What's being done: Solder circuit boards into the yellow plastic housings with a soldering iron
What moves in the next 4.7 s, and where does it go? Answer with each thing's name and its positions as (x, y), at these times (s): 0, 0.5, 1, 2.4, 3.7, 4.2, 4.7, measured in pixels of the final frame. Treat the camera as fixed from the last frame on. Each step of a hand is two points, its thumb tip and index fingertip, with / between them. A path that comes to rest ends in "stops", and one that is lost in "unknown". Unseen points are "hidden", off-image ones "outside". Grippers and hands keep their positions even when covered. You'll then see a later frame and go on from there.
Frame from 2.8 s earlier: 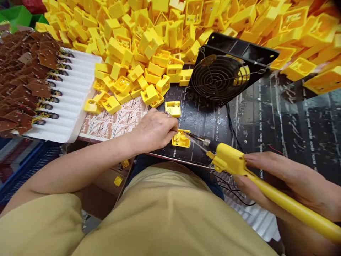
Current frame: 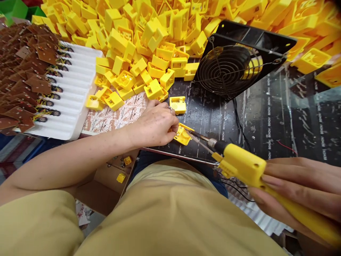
yellow soldering iron: (253, 174) hidden hidden (217, 117) hidden hidden (214, 128)
yellow plastic housing: (183, 134) (183, 134) (171, 137) hidden hidden hidden hidden
yellow plastic housing: (177, 105) (177, 105) (177, 105) (154, 127) (163, 138) (158, 135) (158, 135)
yellow plastic housing: hidden hidden hidden (155, 97) hidden (182, 133) (182, 133)
yellow plastic housing: hidden hidden hidden (197, 126) hidden hidden (192, 137)
left hand: (172, 130)/(170, 134) (173, 130)/(172, 134) (148, 150)/(155, 138) (156, 137)/(159, 120) (172, 149)/(172, 121) (52, 95)/(50, 90) (117, 82)/(120, 69)

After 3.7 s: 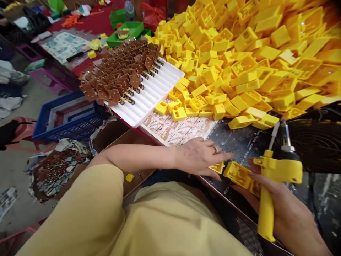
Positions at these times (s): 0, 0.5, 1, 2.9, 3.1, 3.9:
yellow soldering iron: hidden hidden (303, 196) hidden outside (250, 161)
yellow plastic housing: hidden hidden (262, 188) (274, 191) stops
small wired circuit board: hidden hidden (206, 99) (224, 135) (225, 145) (214, 149)
left hand: (222, 184)/(231, 156) (139, 87)/(139, 83) (207, 103)/(214, 95) (214, 140)/(211, 136) (218, 140)/(215, 139) (209, 140)/(207, 139)

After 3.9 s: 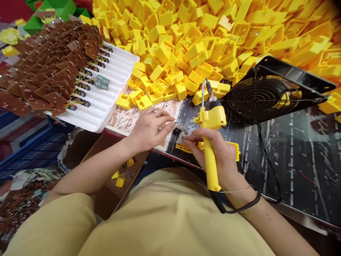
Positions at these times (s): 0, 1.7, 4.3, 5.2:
yellow soldering iron: (211, 132) (253, 182) (241, 174) (288, 154)
left hand: (175, 123)/(175, 122) (177, 140)/(177, 142) (180, 134)/(179, 135) (180, 136)/(179, 136)
right hand: (187, 141)/(194, 136) (245, 188)/(264, 174) (237, 181)/(248, 184) (251, 163)/(256, 147)

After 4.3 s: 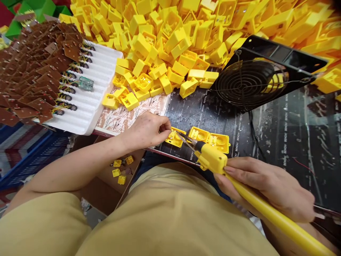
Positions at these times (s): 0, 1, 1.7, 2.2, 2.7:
yellow soldering iron: (221, 167) (265, 143) (193, 111) (228, 125) hidden
yellow plastic housing: (199, 136) (199, 136) (179, 121) (180, 128) (180, 128)
yellow plastic housing: (219, 143) (219, 143) (206, 136) (198, 132) (204, 131)
left hand: (166, 130)/(167, 131) (167, 132)/(166, 132) (150, 126)/(147, 125) (160, 120)/(161, 121) (169, 126)/(169, 127)
right hand: (217, 174)/(227, 177) (232, 155)/(234, 138) (182, 129)/(180, 116) (198, 141)/(198, 128) unknown

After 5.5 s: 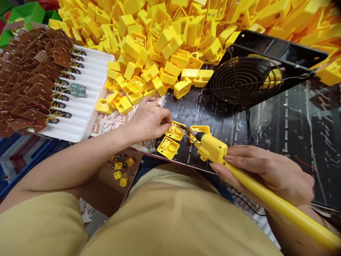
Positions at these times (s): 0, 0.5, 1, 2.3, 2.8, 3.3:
yellow soldering iron: (221, 156) (227, 155) (222, 154) (232, 155) (218, 159) (235, 157)
left hand: (168, 123)/(168, 126) (166, 123)/(167, 126) (167, 123)/(166, 125) (166, 124)/(165, 127) (166, 126)/(164, 132) (167, 126)/(163, 131)
right hand: (214, 162)/(226, 165) (204, 177)/(214, 163) (223, 159)/(234, 163) (233, 163)/(233, 143) (216, 170)/(228, 173) (237, 169)/(250, 170)

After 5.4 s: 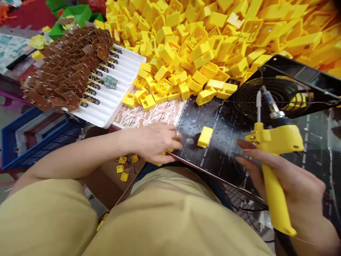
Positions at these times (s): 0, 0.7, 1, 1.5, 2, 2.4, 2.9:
yellow soldering iron: (272, 153) (232, 135) (244, 143) (234, 137) (236, 138) (227, 140) (229, 143)
yellow plastic housing: (205, 137) (186, 139) (198, 129) (186, 129) (167, 115) hidden hidden
yellow plastic housing: hidden (211, 138) (231, 155) (216, 143) (200, 137) (200, 137) (192, 142)
yellow plastic housing: hidden hidden hidden hidden (218, 148) (206, 143) (208, 145)
left hand: (174, 165)/(183, 154) (186, 147)/(189, 132) (207, 130)/(189, 122) (189, 136)/(194, 119) (165, 121)/(174, 111) (170, 133)/(182, 124) (183, 141)/(196, 125)
right hand: (233, 160)/(239, 150) (209, 145)/(210, 135) (226, 156)/(222, 145) (213, 152)/(218, 139) (207, 156)/(213, 140) (207, 151)/(208, 142) (214, 154)/(211, 145)

